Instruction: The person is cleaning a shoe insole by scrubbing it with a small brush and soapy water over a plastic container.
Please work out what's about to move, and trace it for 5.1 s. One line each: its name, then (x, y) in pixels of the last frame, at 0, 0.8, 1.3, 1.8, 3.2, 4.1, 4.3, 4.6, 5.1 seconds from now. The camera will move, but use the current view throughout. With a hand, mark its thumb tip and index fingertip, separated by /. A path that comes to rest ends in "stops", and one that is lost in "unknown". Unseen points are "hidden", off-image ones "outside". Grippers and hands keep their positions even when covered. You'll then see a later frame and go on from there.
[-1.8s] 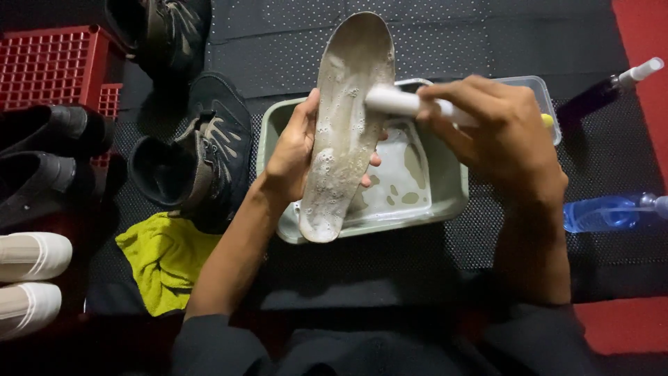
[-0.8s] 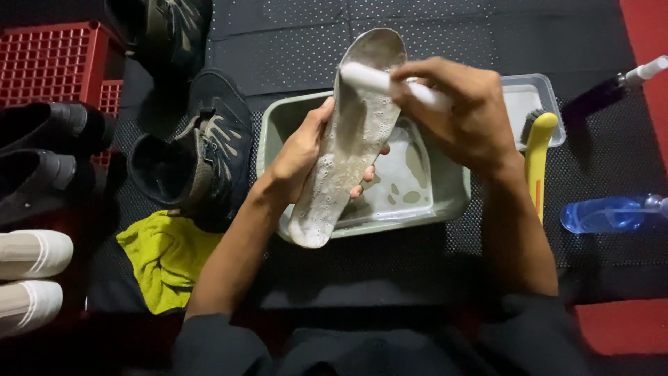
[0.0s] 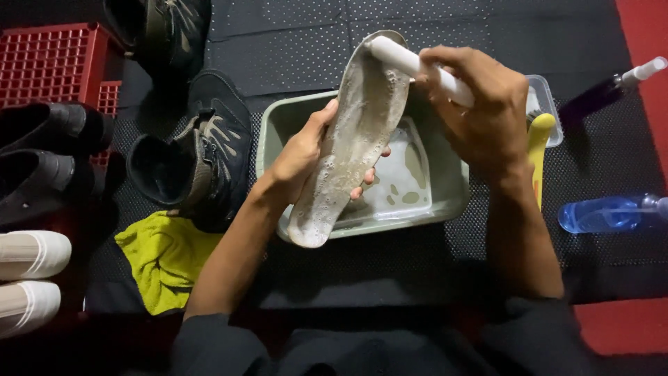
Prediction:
small white brush: (421, 69) (400, 100) (415, 74) (392, 115) (428, 63) (442, 79) (445, 62) (439, 73) (438, 88)
left hand: (337, 99)/(388, 131) (337, 100)/(383, 128) (332, 99)/(388, 130) (334, 102)/(378, 113) (329, 97)/(385, 121) (331, 98)/(386, 129) (332, 99)/(389, 129) (328, 96)/(386, 121) (328, 96)/(384, 124)
right hand: (420, 74)/(428, 58) (396, 112)/(397, 90) (417, 76)/(417, 63) (388, 124)/(386, 104) (427, 68)/(433, 53) (437, 82)/(442, 69) (442, 61)/(443, 50) (436, 71)/(440, 62) (434, 90)/(436, 79)

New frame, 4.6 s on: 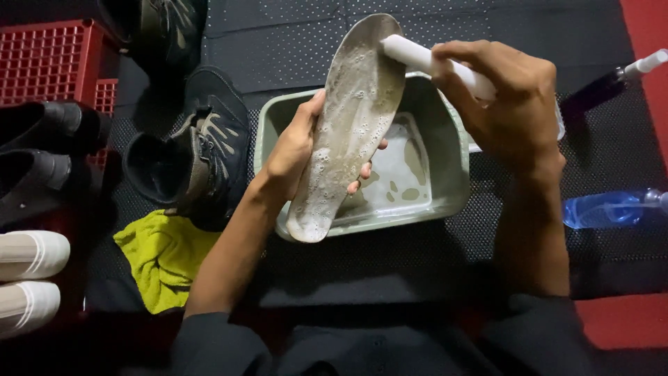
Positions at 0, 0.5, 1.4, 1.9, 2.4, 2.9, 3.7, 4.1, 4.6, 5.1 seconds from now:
small white brush: (438, 66) (438, 82) (404, 84) (404, 82) (454, 59) (417, 127) (379, 147) (375, 143) (415, 58) (424, 95)
left hand: (325, 91)/(385, 116) (326, 91)/(383, 119) (332, 97)/(385, 132) (333, 99)/(369, 114) (326, 93)/(386, 116) (321, 89)/(378, 119) (326, 92)/(378, 109) (340, 104)/(374, 105) (331, 94)/(389, 126) (326, 91)/(383, 111)
right hand: (436, 64)/(439, 54) (434, 84)/(436, 72) (403, 102)/(404, 74) (403, 93)/(405, 73) (452, 61)/(455, 48) (415, 140)/(409, 119) (383, 152)/(375, 128) (378, 158)/(372, 141) (415, 68)/(428, 50) (427, 102)/(426, 87)

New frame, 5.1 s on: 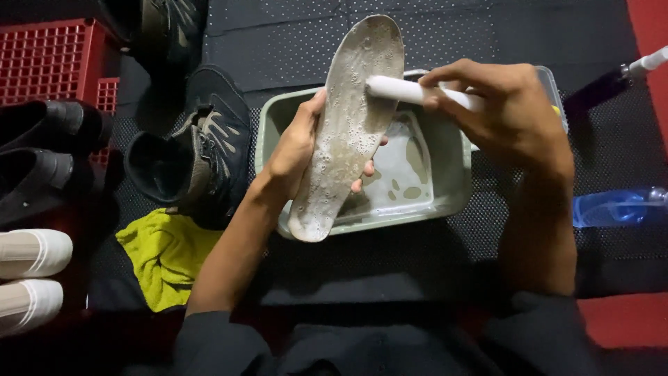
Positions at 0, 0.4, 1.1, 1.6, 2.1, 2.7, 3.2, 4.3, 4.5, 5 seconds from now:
small white brush: (425, 94) (428, 96) (427, 72) (424, 62) (394, 104) (412, 93) (429, 70) (452, 68) (462, 73) (443, 63)
left hand: (327, 90)/(383, 110) (320, 89)/(377, 117) (336, 99)/(385, 137) (338, 100)/(384, 135) (332, 96)/(385, 123) (333, 100)/(378, 114) (336, 102)/(383, 142) (333, 96)/(382, 133) (336, 102)/(381, 132) (339, 100)/(386, 143)
right hand: (428, 101)/(426, 86) (432, 108)/(432, 88) (422, 81)/(431, 60) (426, 72)/(432, 53) (394, 118)/(393, 94) (417, 109)/(423, 86) (426, 86)/(437, 63) (445, 77)/(456, 56) (460, 81)/(465, 62) (443, 74)/(448, 55)

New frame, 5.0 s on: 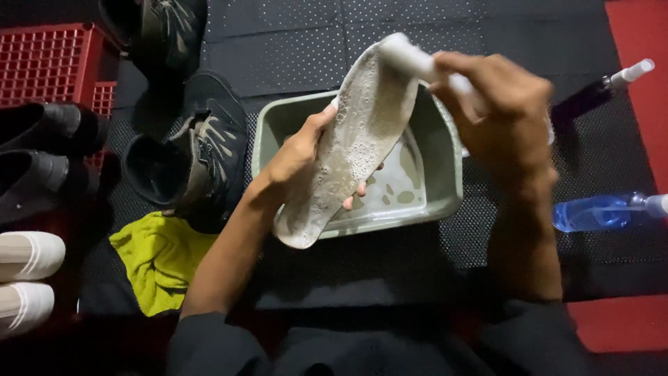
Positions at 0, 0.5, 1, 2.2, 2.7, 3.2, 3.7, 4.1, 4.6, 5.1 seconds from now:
beige shoe insole: (353, 142) (348, 135) (344, 133) (348, 141) (345, 131) (342, 131) (345, 132) (347, 137) (346, 134) (343, 131)
small white brush: (434, 71) (386, 107) (380, 151) (441, 69) (410, 120) (371, 153) (367, 140) (411, 77) (431, 78) (421, 96)
left hand: (335, 105)/(380, 147) (325, 101)/(375, 115) (323, 98)/(378, 127) (331, 103)/(375, 138) (318, 98)/(371, 120) (321, 97)/(374, 125) (325, 100)/(367, 111) (327, 99)/(376, 131) (324, 97)/(373, 124) (317, 94)/(370, 116)
right hand: (435, 82)/(439, 63) (390, 123)/(388, 99) (384, 166)/(374, 145) (441, 69)/(448, 65) (413, 134)/(409, 118) (378, 168)/(368, 150) (375, 159)/(366, 135) (413, 88)/(414, 71) (429, 81)/(434, 70) (427, 103)/(427, 89)

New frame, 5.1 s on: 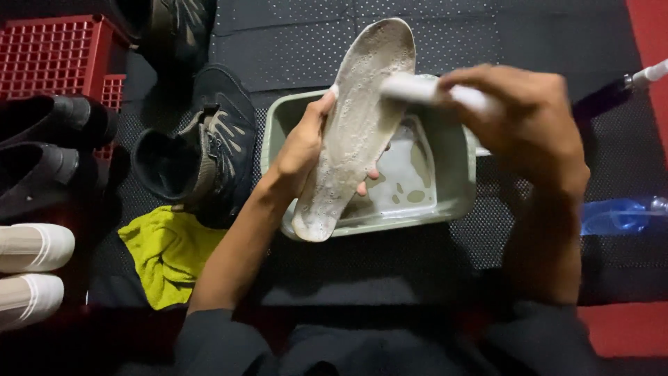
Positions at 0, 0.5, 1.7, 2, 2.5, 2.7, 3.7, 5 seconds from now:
beige shoe insole: (356, 128) (361, 137) (332, 107) (336, 110) (344, 117) (347, 113) (347, 96) (341, 84)
small white brush: (438, 94) (457, 68) (361, 133) (366, 117) (368, 127) (369, 137) (419, 88) (394, 117)
left hand: (331, 91)/(384, 114) (344, 97)/(393, 137) (293, 78)/(360, 91) (295, 81)/(352, 79) (314, 97)/(358, 111) (315, 97)/(356, 100) (317, 83)/(374, 86) (304, 79)/(368, 103)
right hand: (444, 102)/(445, 87) (456, 64)/(463, 57) (361, 146)/(359, 124) (369, 131)/(368, 109) (372, 146)/(367, 122) (375, 153)/(367, 131) (421, 93)/(422, 77) (395, 132)/(394, 111)

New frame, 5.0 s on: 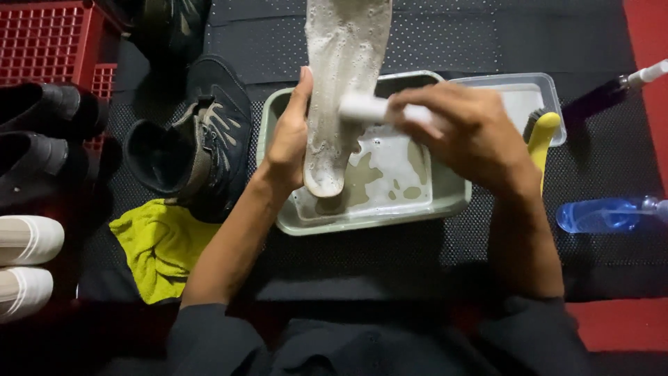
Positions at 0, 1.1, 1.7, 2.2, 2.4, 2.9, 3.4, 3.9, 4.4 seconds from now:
beige shoe insole: (341, 77) (318, 69) (318, 68) (309, 67) (308, 64) (302, 63) (308, 64) (301, 66) (301, 65)
small white brush: (395, 112) (363, 138) (361, 121) (368, 159) (378, 132) (374, 121) (364, 145) (372, 168) (382, 161)
left hand: (304, 71)/(368, 98) (275, 64)/(352, 78) (280, 64)/(352, 79) (273, 63)/(343, 73) (271, 62)/(343, 69) (264, 61)/(336, 65) (272, 64)/(341, 72) (264, 63)/(333, 63) (261, 62)/(333, 60)
right hand: (396, 127)/(394, 106) (368, 157)/(362, 134) (364, 134)/(361, 113) (374, 175)/(358, 154) (383, 144)/(375, 124) (382, 132)/(375, 111) (366, 159)/(360, 138) (379, 180)/(364, 160) (389, 173)/(375, 153)

